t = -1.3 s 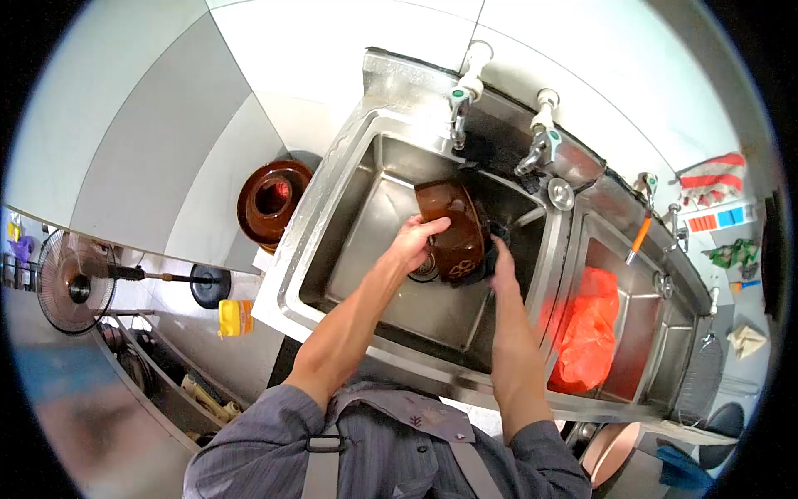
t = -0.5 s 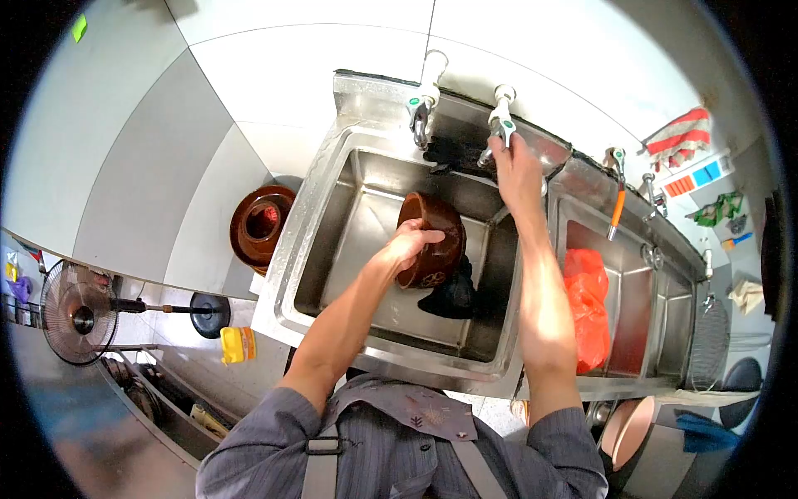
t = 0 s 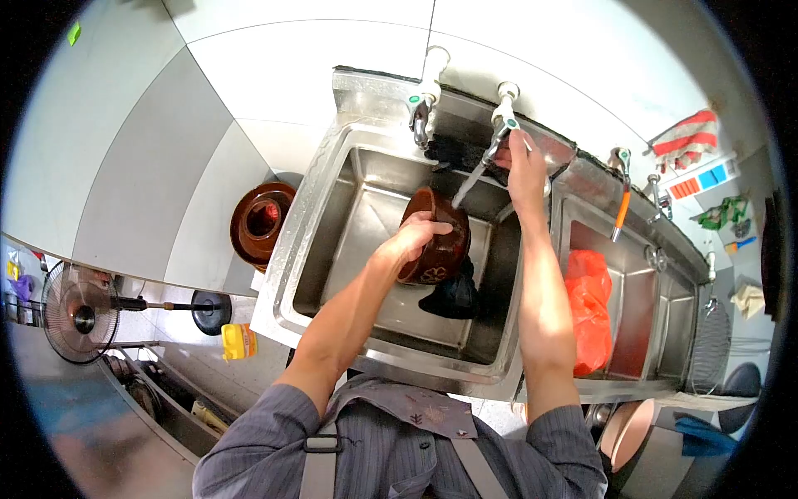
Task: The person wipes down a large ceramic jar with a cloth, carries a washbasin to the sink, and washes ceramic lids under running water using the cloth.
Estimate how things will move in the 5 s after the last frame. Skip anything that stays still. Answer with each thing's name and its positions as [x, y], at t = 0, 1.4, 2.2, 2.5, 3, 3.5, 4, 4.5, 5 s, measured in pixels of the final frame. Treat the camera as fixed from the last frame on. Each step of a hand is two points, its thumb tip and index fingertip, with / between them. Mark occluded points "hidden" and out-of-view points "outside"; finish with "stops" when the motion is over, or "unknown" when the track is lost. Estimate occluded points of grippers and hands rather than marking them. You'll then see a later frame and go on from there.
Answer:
brown bowl-shaped ceramic lid: [435, 237] [423, 245] [427, 250] [426, 249] [419, 254] [426, 253] [427, 253] [421, 251] [420, 251]
dark blue cloth: [453, 296] [447, 243] [454, 252] [438, 234] [454, 258] [458, 261] [458, 253] [454, 230] [461, 230]
left hand: [449, 228]/[432, 215] [421, 271]/[436, 249] [420, 280]/[434, 261] [413, 289]/[427, 273] [454, 276]/[452, 263] [422, 275]/[430, 259] [415, 286]/[424, 273] [421, 287]/[429, 275] [423, 287]/[433, 275]
right hand: [513, 133]/[506, 136] [436, 203]/[440, 184] [442, 199]/[445, 201] [417, 257]/[425, 237] [444, 216]/[449, 207] [449, 224]/[455, 211] [441, 208]/[439, 212] [427, 236]/[435, 220] [435, 242]/[446, 224]

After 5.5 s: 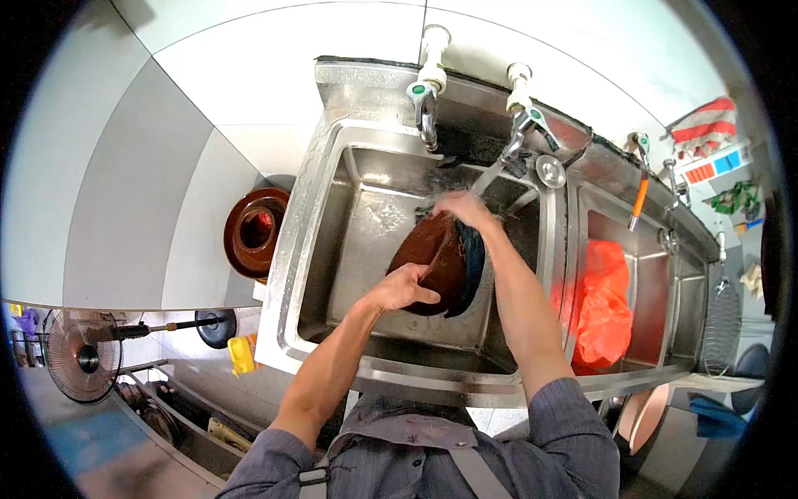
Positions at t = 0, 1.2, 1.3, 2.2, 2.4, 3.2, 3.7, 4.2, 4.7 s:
brown bowl-shaped ceramic lid: [429, 263] [436, 263] [439, 261] [429, 265] [439, 263] [449, 259] [436, 265] [430, 274] [433, 273]
dark blue cloth: [470, 259] [482, 252] [477, 252] [464, 260] [471, 256] [489, 256] [466, 256] [465, 252] [477, 259]
left hand: [438, 299]/[444, 286] [482, 265]/[474, 253] [474, 265]/[467, 252] [418, 301]/[429, 285] [416, 305]/[427, 291] [454, 293]/[456, 276] [405, 301]/[417, 290] [413, 305]/[421, 295] [421, 321]/[421, 305]
right hand: [436, 207]/[436, 212] [452, 218]/[446, 214] [452, 216]/[449, 210] [438, 204]/[433, 193] [448, 207]/[442, 210] [461, 244]/[470, 221] [451, 207]/[444, 213] [434, 254]/[440, 246] [447, 207]/[443, 217]

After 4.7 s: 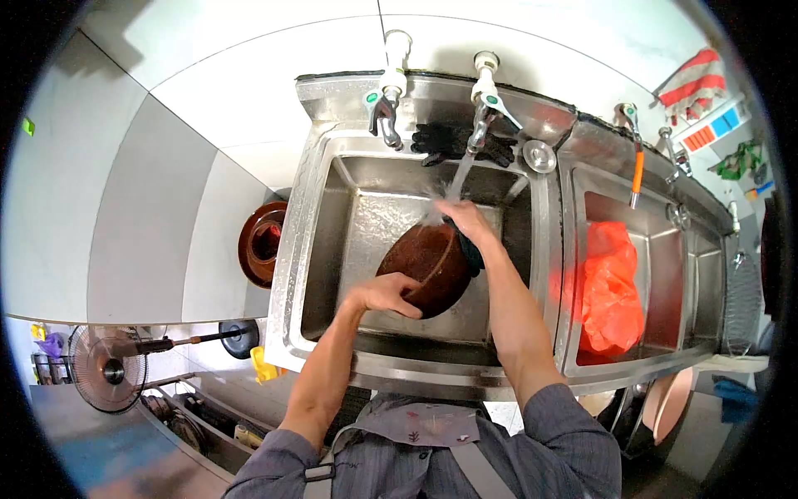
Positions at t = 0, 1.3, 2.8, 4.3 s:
brown bowl-shaped ceramic lid: [425, 269] [420, 265] [425, 258] [424, 239]
dark blue cloth: [470, 252] [452, 259] [471, 237] [472, 265]
left hand: [415, 317]/[417, 302] [422, 294]/[430, 279] [418, 303]/[425, 289] [404, 262]/[404, 263]
right hand: [434, 203]/[434, 214] [414, 203]/[413, 196] [441, 232]/[448, 216] [463, 219]/[466, 201]

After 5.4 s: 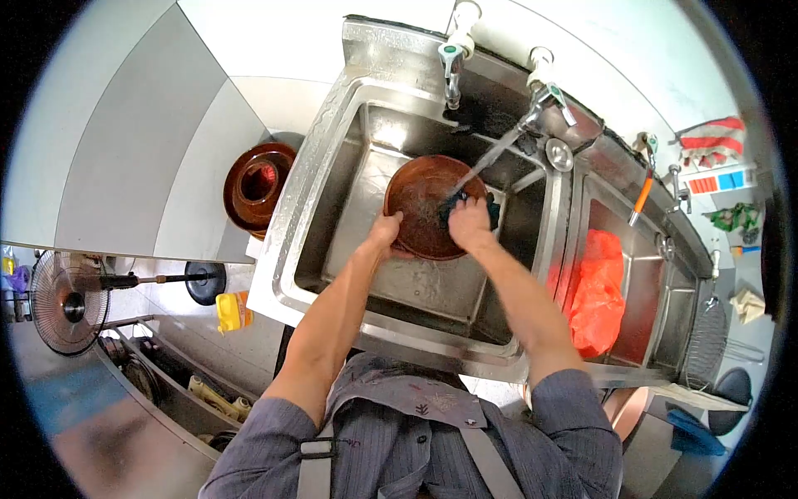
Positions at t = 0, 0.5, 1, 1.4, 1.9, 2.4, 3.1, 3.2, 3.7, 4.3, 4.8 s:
dark blue cloth: [471, 211] [444, 206] [434, 214] [455, 217] [448, 223] [459, 189] [431, 218] [439, 213] [456, 190] [409, 203] [478, 194]
left hand: [402, 212]/[395, 210] [396, 211]/[386, 197] [394, 217]/[389, 193] [391, 220]/[386, 198] [411, 235]/[404, 206] [411, 222]/[391, 196] [400, 188]/[388, 186] [399, 188]/[391, 185] [395, 208]/[385, 186] [390, 183]/[414, 207] [394, 202]/[389, 180]
right hand: [461, 218]/[463, 213] [455, 178]/[465, 169] [388, 195]/[384, 180] [477, 188]/[478, 180] [400, 198]/[405, 186] [435, 198]/[434, 174] [420, 195]/[434, 173] [398, 196]/[412, 180] [460, 194]/[448, 185] [402, 204]/[409, 190] [490, 205]/[481, 184]

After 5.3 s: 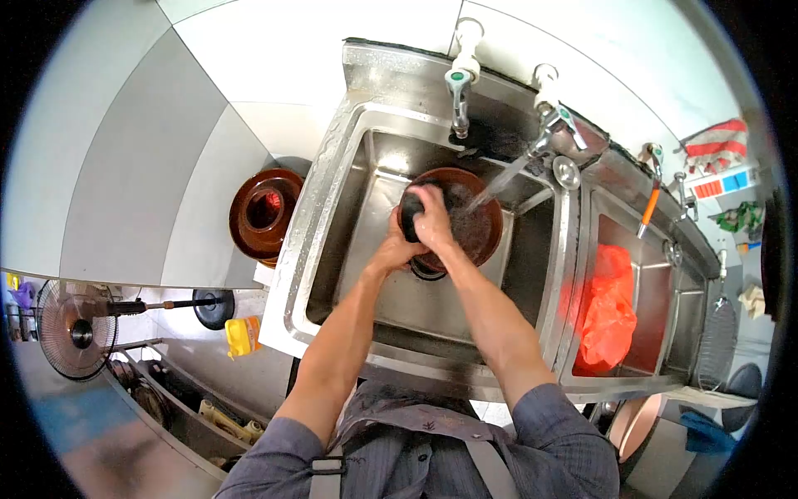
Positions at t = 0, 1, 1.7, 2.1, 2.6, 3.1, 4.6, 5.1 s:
brown bowl-shaped ceramic lid: [453, 220] [452, 220] [474, 249] [452, 244] [442, 250] [454, 251] [440, 238] [431, 241]
dark blue cloth: [418, 212] [475, 314] [524, 293] [472, 248] [493, 245] [460, 249] [411, 215] [483, 237]
left hand: [432, 247]/[396, 205] [457, 271]/[453, 270] [477, 225]/[477, 221] [433, 214]/[448, 216] [412, 207]/[428, 210] [426, 217]/[443, 214] [388, 214]/[397, 218] [377, 229]/[390, 233]
right hand: [421, 212]/[413, 189] [479, 309]/[471, 292] [512, 296]/[516, 273] [466, 264]/[463, 227] [493, 240]/[494, 231] [458, 248]/[464, 218] [399, 212]/[407, 207] [495, 220]/[482, 229]

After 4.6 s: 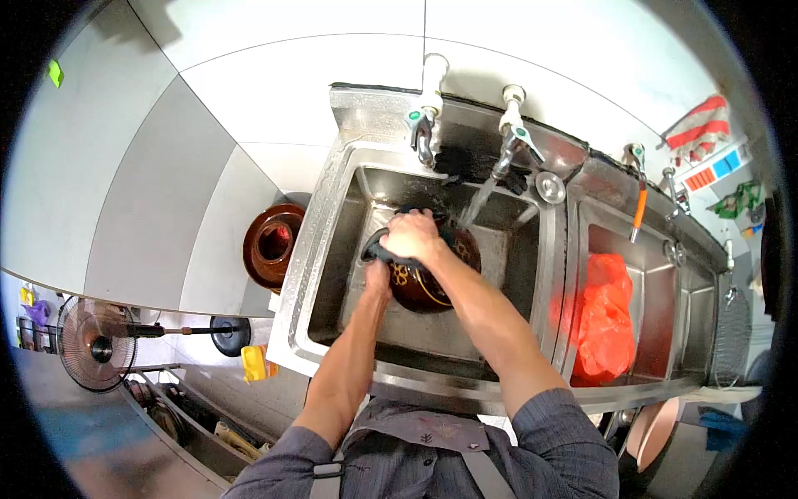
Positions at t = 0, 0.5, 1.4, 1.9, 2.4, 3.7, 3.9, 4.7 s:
brown bowl-shaped ceramic lid: [433, 262] [426, 265] [459, 259] [440, 261] [444, 251] [441, 250] [453, 256] [460, 260]
dark blue cloth: [397, 242] [475, 259] [443, 262] [446, 248] [445, 328] [452, 338] stops
left hand: [382, 242]/[392, 246] [374, 257]/[388, 260] [422, 233]/[437, 231] [385, 244]/[401, 250] [398, 228]/[415, 230] [479, 281]/[469, 275] [481, 305]/[475, 298] [371, 326]/[365, 322]
right hand: [389, 240]/[398, 235] [487, 241]/[477, 251] [440, 245]/[442, 222] [472, 216]/[479, 227] [460, 321]/[472, 320] [483, 280]/[479, 272] [489, 271]/[484, 270] [475, 292]/[477, 290]

